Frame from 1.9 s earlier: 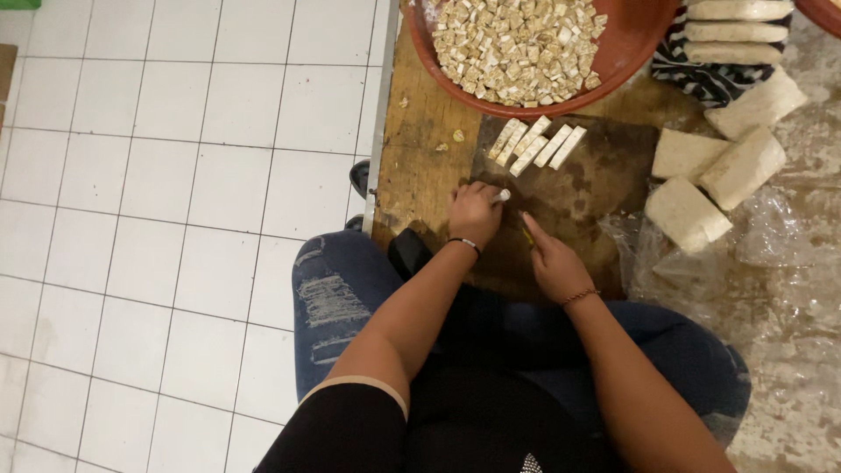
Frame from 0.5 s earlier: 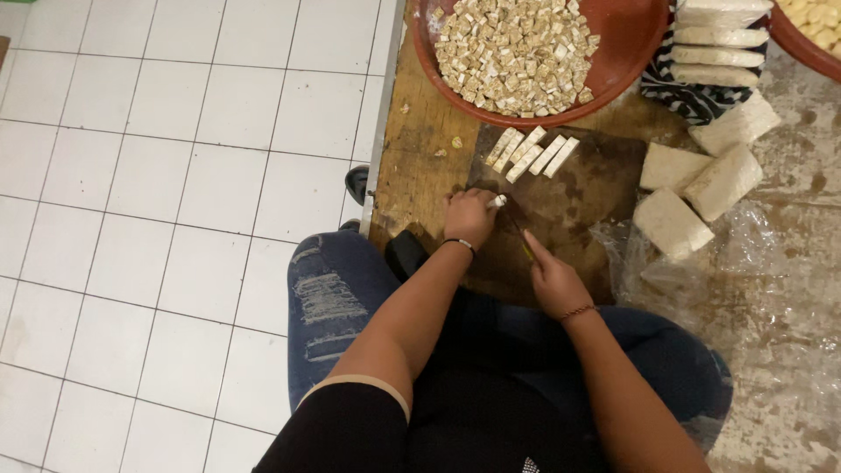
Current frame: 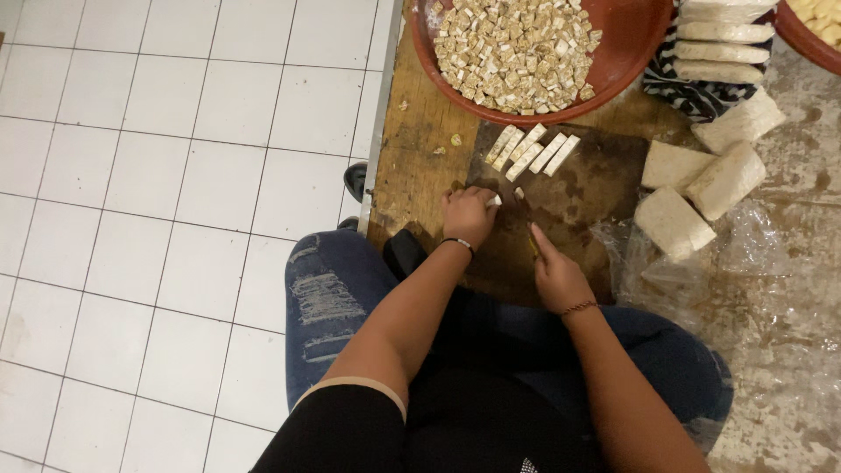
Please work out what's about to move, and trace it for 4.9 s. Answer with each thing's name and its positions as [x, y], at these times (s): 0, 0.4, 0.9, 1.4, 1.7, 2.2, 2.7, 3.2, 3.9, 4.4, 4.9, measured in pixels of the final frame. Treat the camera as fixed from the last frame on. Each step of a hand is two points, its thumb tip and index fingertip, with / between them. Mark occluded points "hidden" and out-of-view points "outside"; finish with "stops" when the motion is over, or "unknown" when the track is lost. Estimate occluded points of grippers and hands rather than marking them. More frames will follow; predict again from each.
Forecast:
yellow-handled knife: [528, 223] [515, 225] [512, 230] [511, 236] [523, 228] [520, 224] [513, 227] [512, 227] [523, 226] [511, 229] [510, 229]
right hand: [538, 259]/[530, 224] [529, 261]/[522, 225] [526, 265]/[519, 228] [524, 269]/[517, 235] [537, 263]/[530, 229] [532, 260]/[526, 221] [527, 262]/[519, 226] [524, 259]/[518, 223] [537, 261]/[531, 225] [525, 262]/[516, 227] [523, 261]/[515, 226]

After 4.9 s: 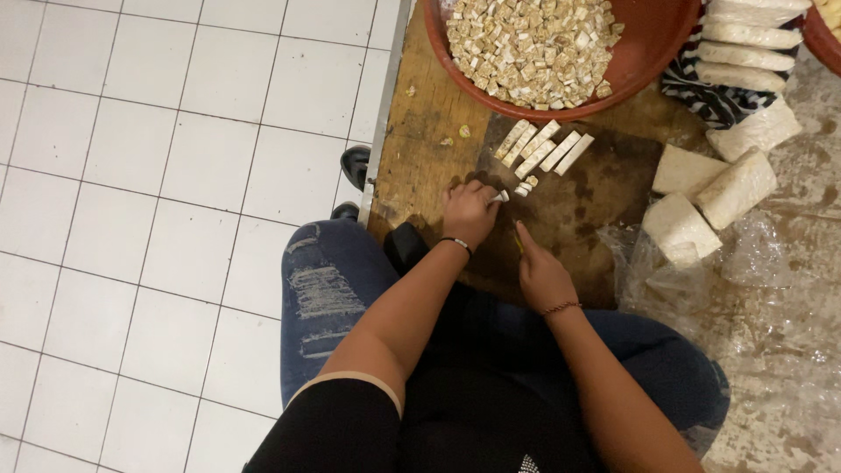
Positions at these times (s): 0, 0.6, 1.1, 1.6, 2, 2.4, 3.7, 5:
left hand: [496, 204]/[493, 200] [496, 198]/[493, 193] [493, 199]/[491, 191] [497, 201]/[493, 180] [494, 198]/[494, 190] [495, 199]/[494, 195] [493, 197]/[490, 186] [496, 202]/[495, 197]

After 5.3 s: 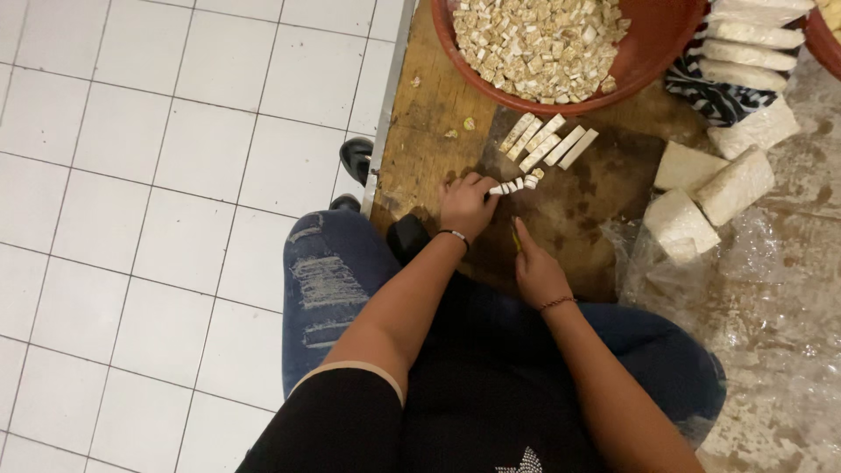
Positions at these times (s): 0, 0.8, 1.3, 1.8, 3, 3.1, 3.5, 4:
yellow-handled knife: [513, 219] [510, 216] [508, 215] [525, 215] [555, 177] [561, 176] [627, 221] [620, 212]
white tempeh strip: [497, 191] [494, 187] [493, 188] [492, 184] [529, 226] [526, 225] [476, 202] [482, 187]
left hand: [496, 194]/[495, 190] [490, 193]/[487, 186] [492, 194]/[489, 189] [493, 188]/[488, 183] [519, 233]/[543, 207] [518, 233]/[543, 205] [476, 207]/[484, 189] [499, 194]/[486, 184]
right hand: [520, 255]/[517, 217] [521, 253]/[515, 216] [520, 247]/[513, 213] [543, 253]/[539, 218] [540, 227]/[549, 209] [542, 225]/[550, 207] [621, 240]/[634, 221] [614, 222]/[627, 206]

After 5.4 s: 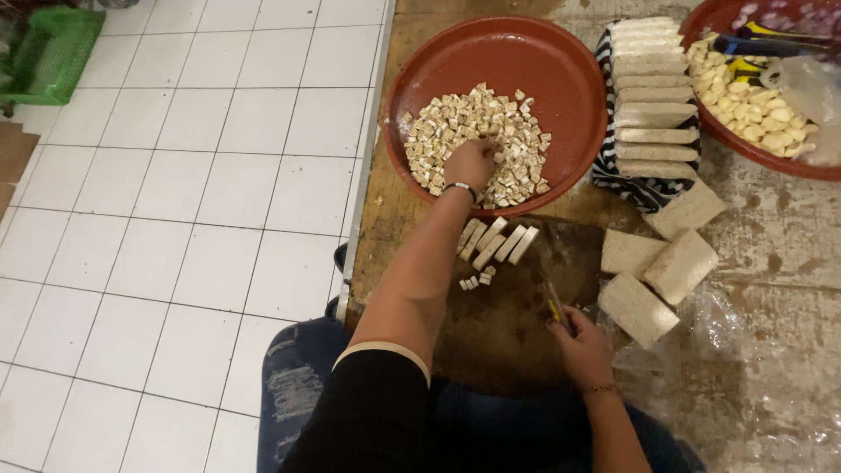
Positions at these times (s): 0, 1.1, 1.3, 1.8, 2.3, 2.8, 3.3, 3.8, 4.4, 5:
yellow-handled knife: [552, 294] [545, 306] [548, 296] [565, 283] [560, 283] [557, 283] [559, 283] [551, 288] stops
left hand: [495, 149]/[495, 144] [544, 144]/[549, 133] [489, 198]/[490, 192] [477, 285]/[477, 269] [469, 267]/[470, 258] [466, 182]/[461, 167] [478, 292]/[476, 273] [471, 197]/[470, 196] [480, 213]/[482, 214] [494, 282]/[496, 276]

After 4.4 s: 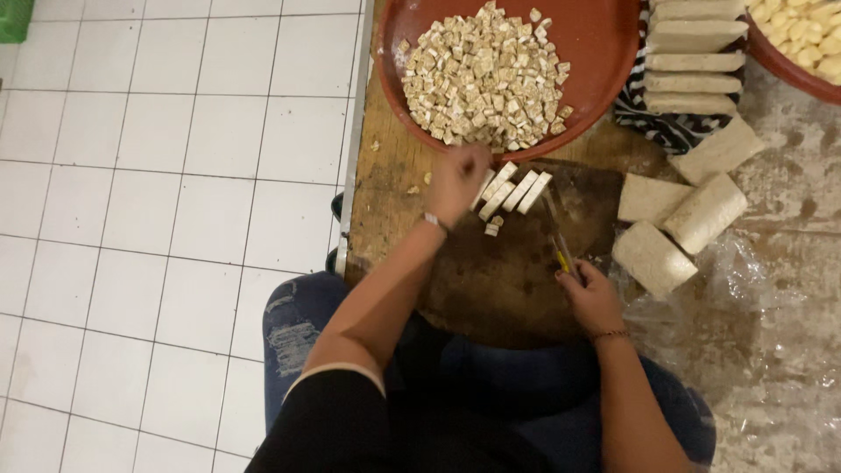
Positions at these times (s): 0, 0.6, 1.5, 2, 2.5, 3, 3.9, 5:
yellow-handled knife: [557, 240] [560, 235] [554, 246] [557, 238] [564, 225] [551, 232] [501, 254] [508, 254]
mottled tempeh strip: [482, 188] [482, 188] [482, 188] [480, 186] [470, 200] [468, 242] [482, 235] [487, 232]
left hand: [486, 155]/[488, 156] [499, 229]/[502, 224] [485, 100]/[480, 90] [474, 202]/[469, 191] [461, 206]/[455, 201] [472, 250]/[458, 228] [487, 238]/[481, 233] [485, 234]/[482, 230]
right hand: [560, 276]/[562, 274] [564, 270]/[565, 263] [558, 279]/[561, 273] [560, 271]/[561, 267] [566, 259]/[571, 257] [557, 264]/[561, 255] [519, 289]/[507, 251] [529, 293]/[518, 255]

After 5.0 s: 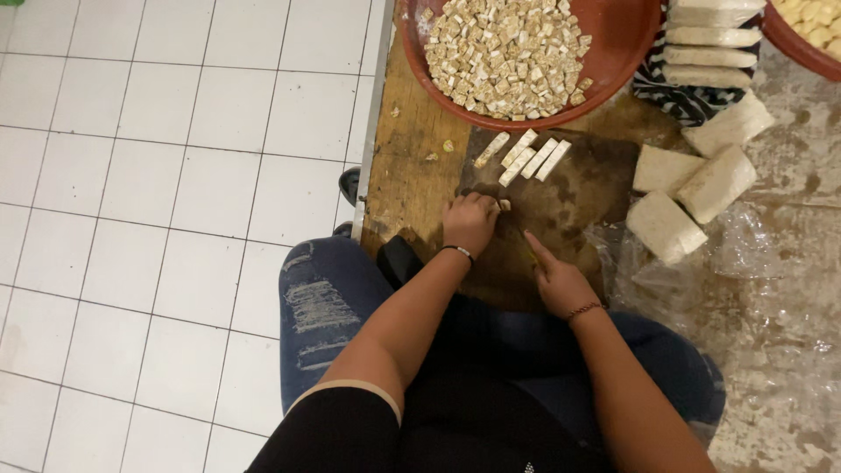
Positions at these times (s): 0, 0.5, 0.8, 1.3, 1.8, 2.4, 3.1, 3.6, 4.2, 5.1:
mottled tempeh strip: [501, 205] [493, 201] [484, 198] [493, 202] [495, 206] [498, 204] [494, 201] stops
left hand: [495, 212]/[491, 208] [492, 208]/[488, 200] [484, 204]/[481, 193] [493, 210]/[490, 200] [493, 213]/[491, 206] [496, 208]/[490, 207] [493, 211]/[488, 193] [491, 214]/[489, 208] stops
right hand: [537, 268]/[527, 231] [535, 264]/[525, 228] [543, 268]/[533, 232] [520, 262]/[512, 225] [521, 268]/[513, 230] [523, 272]/[517, 234] [524, 264]/[518, 227] [520, 265]/[512, 227] [526, 272]/[517, 234] [520, 266]/[512, 229]

